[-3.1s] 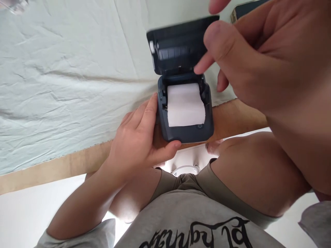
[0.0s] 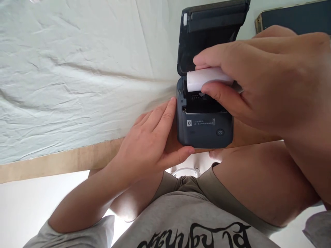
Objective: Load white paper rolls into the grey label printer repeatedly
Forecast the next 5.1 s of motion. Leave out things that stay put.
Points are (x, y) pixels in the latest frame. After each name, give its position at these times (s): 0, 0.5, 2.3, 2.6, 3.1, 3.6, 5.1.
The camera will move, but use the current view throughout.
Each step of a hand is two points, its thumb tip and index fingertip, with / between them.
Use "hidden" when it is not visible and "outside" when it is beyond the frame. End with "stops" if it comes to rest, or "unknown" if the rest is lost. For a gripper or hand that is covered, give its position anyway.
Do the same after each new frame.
thin white paper roll with wide black core: (209, 79) (208, 86) (208, 123) stops
left hand: (197, 153)/(177, 98) (196, 153)/(178, 99) (194, 152)/(197, 107) (195, 151)/(194, 103) (197, 152)/(190, 100) (202, 153)/(180, 98) (200, 149)/(178, 96)
right hand: (206, 78)/(197, 70) (207, 85)/(195, 82) unknown

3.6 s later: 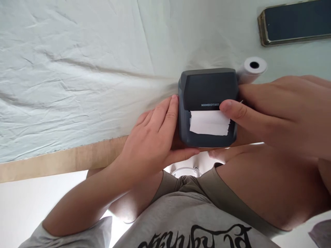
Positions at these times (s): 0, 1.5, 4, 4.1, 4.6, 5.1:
white paper roll with small core: (250, 70) (250, 70) (250, 70) (249, 73) (247, 77) (249, 70)
left hand: (204, 152)/(182, 95) (203, 148)/(179, 94) (199, 146)/(176, 96) (198, 146)/(178, 95) (200, 148)/(175, 96) (201, 148)/(176, 95)
right hand: (229, 101)/(237, 105) (238, 54)/(235, 65) (245, 88)/(242, 46) (238, 86)/(227, 64) (235, 89)/(218, 67) (221, 95)/(204, 63)

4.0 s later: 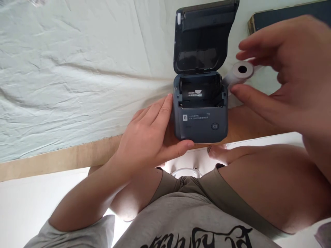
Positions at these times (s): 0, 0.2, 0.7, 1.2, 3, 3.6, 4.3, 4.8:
white paper roll with small core: (238, 74) (238, 73) (237, 77) (232, 69) (204, 115) (204, 112) stops
left hand: (193, 142)/(172, 95) (192, 142)/(173, 95) (193, 143)/(171, 95) (194, 144)/(172, 95) (190, 142)/(195, 120) (190, 140)/(185, 97) (191, 143)/(174, 93) (199, 139)/(181, 96)
right hand: (233, 86)/(229, 48) (228, 85)/(218, 65) (226, 88)/(210, 67) (208, 92)/(193, 64) unknown

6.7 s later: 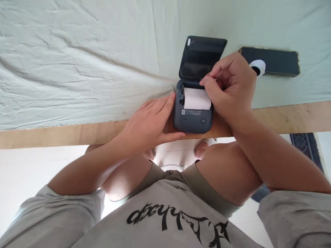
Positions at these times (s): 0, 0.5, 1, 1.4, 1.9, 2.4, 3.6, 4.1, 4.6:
white paper roll with small core: (197, 97) (195, 97) (197, 92) (253, 80) (229, 98) (228, 93) stops
thin white paper roll with wide black core: (256, 69) (256, 69) (256, 69) (256, 69) (256, 69) (256, 69) (239, 75) (253, 72) hidden
left hand: (184, 134)/(176, 92) (185, 136)/(177, 96) (186, 134)/(174, 95) (183, 127)/(175, 95) (184, 129)/(174, 95) stops
right hand: (202, 78)/(209, 79) (193, 89)/(196, 88) (198, 95)/(194, 82) (228, 85)/(234, 89) (216, 105)/(221, 94) (238, 84)/(254, 63) (228, 87)/(237, 65) (228, 83)/(240, 64) unknown

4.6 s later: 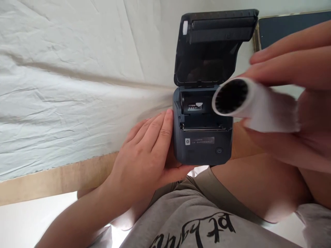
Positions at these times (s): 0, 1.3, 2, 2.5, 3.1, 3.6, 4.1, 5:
grey label printer: (203, 119) (204, 122) (202, 119) (203, 121) (203, 123) (204, 123) (203, 121) (186, 118)
thin white paper roll with wide black core: hidden (198, 106) (203, 121) (206, 134) stops
left hand: (197, 158)/(176, 110) (197, 169)/(179, 109) (186, 158)/(195, 136) (186, 156)/(199, 136) (185, 156)/(197, 122) (191, 156)/(192, 112) (201, 163)/(182, 104) (190, 156)/(165, 103)

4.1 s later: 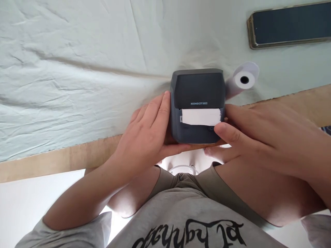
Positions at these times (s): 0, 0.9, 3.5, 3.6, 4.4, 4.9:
grey label printer: (198, 106) (181, 101) stops
thin white paper roll with wide black core: (201, 116) (201, 116) hidden (182, 96) (179, 92) (182, 88)
left hand: (196, 147)/(178, 91) (185, 141)/(163, 89) (180, 143)/(160, 96) (179, 143)/(159, 96) (179, 141)/(159, 97) (179, 140)/(162, 97)

